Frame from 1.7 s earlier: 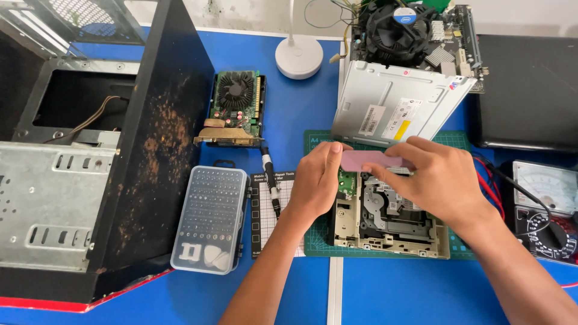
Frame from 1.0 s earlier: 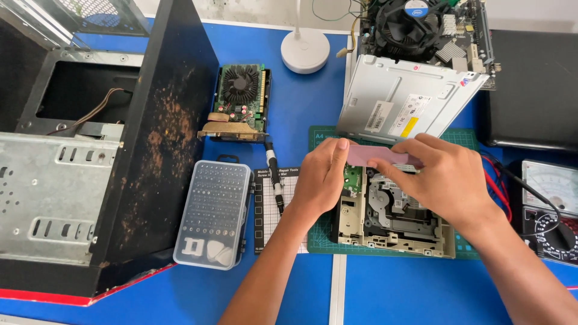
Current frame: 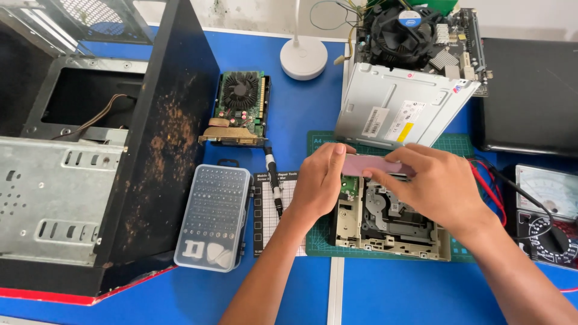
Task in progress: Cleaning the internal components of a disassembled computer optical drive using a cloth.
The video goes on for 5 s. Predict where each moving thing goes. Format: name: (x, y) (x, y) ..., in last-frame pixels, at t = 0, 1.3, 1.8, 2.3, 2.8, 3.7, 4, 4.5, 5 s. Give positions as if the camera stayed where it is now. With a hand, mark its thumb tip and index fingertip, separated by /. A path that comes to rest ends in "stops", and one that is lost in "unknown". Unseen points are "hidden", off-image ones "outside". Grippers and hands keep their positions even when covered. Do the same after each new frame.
right hand: (372, 172)/(390, 168) (369, 185)/(386, 177) (370, 176)/(388, 175) (367, 178)/(384, 175) (366, 178)/(383, 179) (369, 168)/(388, 169) (371, 168)/(390, 169) (372, 170)/(390, 171) (373, 180)/(390, 182)

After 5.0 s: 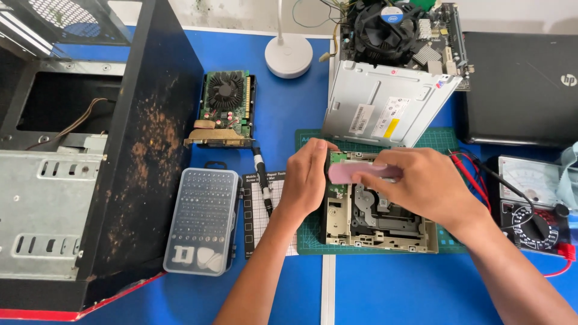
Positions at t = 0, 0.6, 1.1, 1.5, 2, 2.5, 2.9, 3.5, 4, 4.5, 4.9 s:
pink cleaning brush: (361, 172) (364, 180) (365, 184) (367, 180) (369, 180) (373, 163) (366, 163) (364, 157) (358, 157) (359, 158) (355, 170)
left hand: (318, 142)/(337, 153) (321, 144)/(337, 152) (323, 144)/(338, 153) (323, 144)/(338, 153) (323, 144)/(338, 152) (324, 144)/(338, 154) (323, 145)/(338, 154) (324, 144)/(329, 166) (324, 145)/(327, 168) (324, 144)/(326, 168) (324, 143)/(340, 155)
right hand: (360, 177)/(378, 179) (364, 184)/(372, 183) (365, 192)/(372, 181) (367, 188)/(377, 180) (368, 187)/(377, 180) (373, 169)/(403, 177) (366, 171)/(376, 167) (365, 165)/(375, 150) (364, 163)/(360, 145) (366, 161)/(360, 143) (362, 174)/(350, 155)

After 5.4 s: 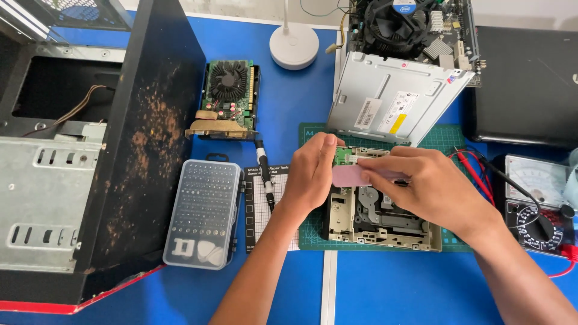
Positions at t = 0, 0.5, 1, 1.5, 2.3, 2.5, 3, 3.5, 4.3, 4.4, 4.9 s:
pink cleaning brush: (363, 175) (372, 178) (372, 157) (373, 156) (366, 150) (362, 153) (363, 162) (361, 163) (361, 166) (363, 159) (366, 172)
right hand: (368, 180)/(358, 163) (370, 180)/(367, 167) (377, 160)/(374, 142) (377, 166)/(373, 142) (371, 159)/(371, 135) (368, 165)/(368, 140) (365, 173)/(362, 147) (361, 173)/(359, 150) (362, 177)/(358, 150) (366, 170)/(365, 146) (368, 182)/(363, 158)

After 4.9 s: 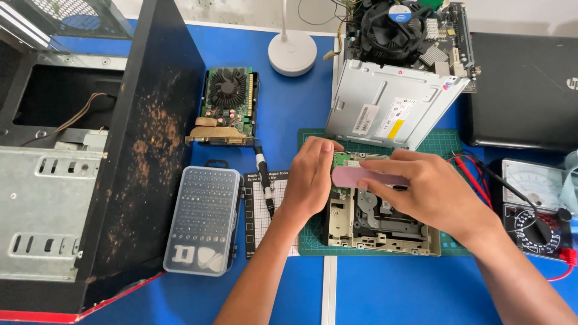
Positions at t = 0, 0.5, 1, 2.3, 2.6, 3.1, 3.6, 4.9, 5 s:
pink cleaning brush: (364, 177) (365, 178) (374, 175) (378, 159) (377, 157) (378, 159) (389, 157) (387, 167) (395, 167)
left hand: (326, 145)/(343, 150) (324, 144)/(342, 150) (331, 144)/(341, 151) (336, 148)/(341, 150) (337, 147)/(342, 152) (336, 149)/(342, 151) (338, 149)/(343, 150) (340, 152)/(346, 154) (341, 152)/(346, 155)
right hand: (366, 187)/(361, 163) (367, 185)/(361, 163) (373, 180)/(374, 161) (377, 163)/(380, 150) (376, 159)/(380, 144) (378, 162)/(380, 150) (386, 157)/(387, 155) (383, 167)/(393, 166) (391, 163)/(405, 168)

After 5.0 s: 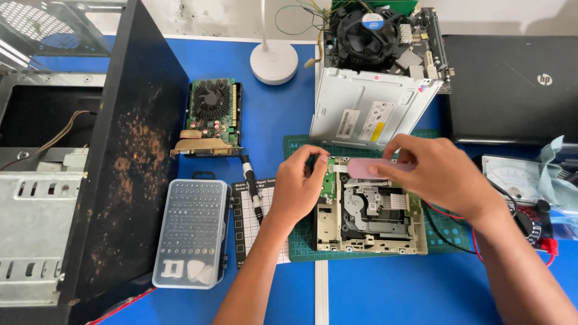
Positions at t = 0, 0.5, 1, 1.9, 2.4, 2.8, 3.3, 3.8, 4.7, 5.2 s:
pink cleaning brush: (378, 169) (394, 169) (407, 170) (418, 167) (416, 166) (415, 166) (419, 166) (425, 171) (429, 166) (416, 167)
left hand: (325, 157)/(330, 160) (336, 165)/(333, 158) stops
right hand: (374, 165)/(388, 169) (387, 162)/(402, 169) (402, 165)/(414, 174) (414, 161)/(411, 162) (404, 160)/(413, 168) (401, 160)/(413, 168) (405, 160)/(421, 168) (413, 164)/(426, 177) (416, 158)/(431, 168) (409, 160)/(423, 170)

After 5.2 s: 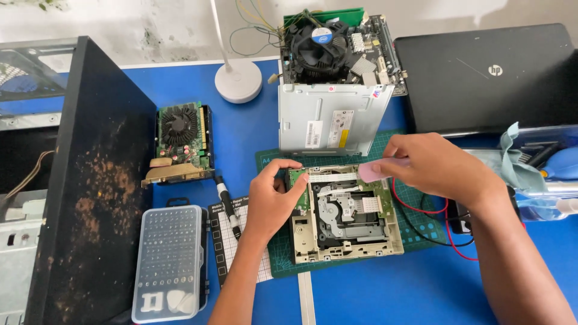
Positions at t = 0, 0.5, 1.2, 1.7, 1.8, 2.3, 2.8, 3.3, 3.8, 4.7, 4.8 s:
left hand: (307, 176)/(303, 170) (307, 176)/(304, 171) (307, 176)/(303, 171) (307, 176)/(304, 171) (308, 176)/(304, 171) (307, 175)/(304, 170) (307, 176)/(304, 171) (307, 176)/(304, 171) (305, 174)/(304, 171) (286, 165)/(295, 162) (282, 163)/(293, 160)
right hand: (375, 163)/(391, 171) (376, 171)/(384, 174) (379, 165)/(385, 168) (384, 161)/(389, 162) (382, 175)/(387, 175) (377, 173)/(384, 174) (375, 166)/(387, 169) (376, 163)/(387, 168) (382, 168)/(386, 171) (370, 170)/(375, 159) (370, 169)/(375, 159)

